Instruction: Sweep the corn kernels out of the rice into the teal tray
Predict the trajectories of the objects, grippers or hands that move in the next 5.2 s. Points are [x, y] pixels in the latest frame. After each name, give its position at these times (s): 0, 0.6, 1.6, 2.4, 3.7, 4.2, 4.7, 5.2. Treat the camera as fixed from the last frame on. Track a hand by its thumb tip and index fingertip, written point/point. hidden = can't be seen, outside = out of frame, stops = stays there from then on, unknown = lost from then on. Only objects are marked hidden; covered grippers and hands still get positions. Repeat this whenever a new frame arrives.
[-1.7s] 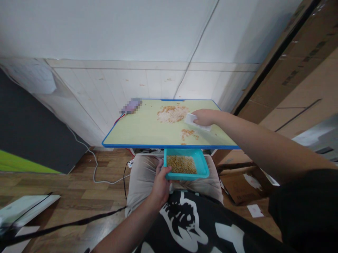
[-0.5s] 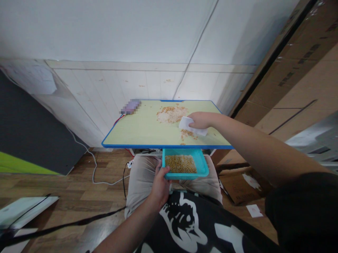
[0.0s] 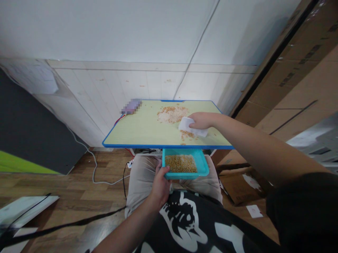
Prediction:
white scraper card: [192, 127] [192, 128] [192, 128] [191, 130] [192, 128] [193, 129] [192, 134] [191, 136]
right hand: [191, 127]/[187, 125] [190, 127]/[186, 125] [190, 127]/[187, 126] [189, 128]/[187, 127] [189, 125]/[188, 123] [192, 129]/[190, 131] [190, 135]/[187, 135] [188, 137]/[185, 137]

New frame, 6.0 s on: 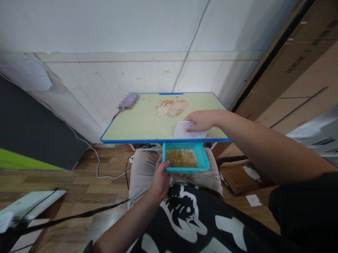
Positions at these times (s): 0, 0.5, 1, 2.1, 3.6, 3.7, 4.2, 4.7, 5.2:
teal plastic tray: [185, 157] [185, 157] [185, 157] [182, 157] [174, 158] [174, 158] [180, 159] [182, 158] [184, 157]
white scraper card: [190, 130] [190, 130] [190, 127] [183, 132] [168, 134] [168, 134] [166, 134] [199, 113] [195, 119]
left hand: [170, 160]/[167, 154] [171, 161]/[167, 154] [171, 161]/[167, 154] [167, 161]/[163, 155] [157, 164]/[155, 158] [157, 164]/[156, 158] [163, 162]/[163, 156] unknown
right hand: [188, 131]/[184, 131] [188, 131]/[185, 132] [188, 128]/[185, 128] [180, 132]/[179, 133] [169, 134]/[168, 136] [169, 135]/[168, 136] [167, 135]/[163, 134] [196, 112]/[192, 109] [192, 120]/[191, 117]

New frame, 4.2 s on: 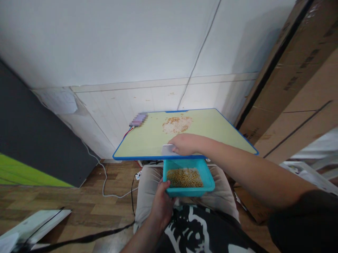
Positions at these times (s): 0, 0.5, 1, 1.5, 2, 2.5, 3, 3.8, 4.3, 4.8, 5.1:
white scraper card: [173, 150] [204, 129] [201, 135] [197, 137] [196, 140] [195, 141] [196, 143] [196, 144] [197, 146] [199, 147] [199, 132]
right hand: [174, 151]/[170, 151] [201, 128]/[197, 125] [198, 135]/[197, 132] [195, 136]/[192, 134] [193, 139]/[190, 135] [192, 142]/[190, 139] [193, 143]/[190, 140] [193, 145]/[190, 142] [195, 146]/[191, 142] [195, 146]/[193, 141] [195, 132]/[194, 125]

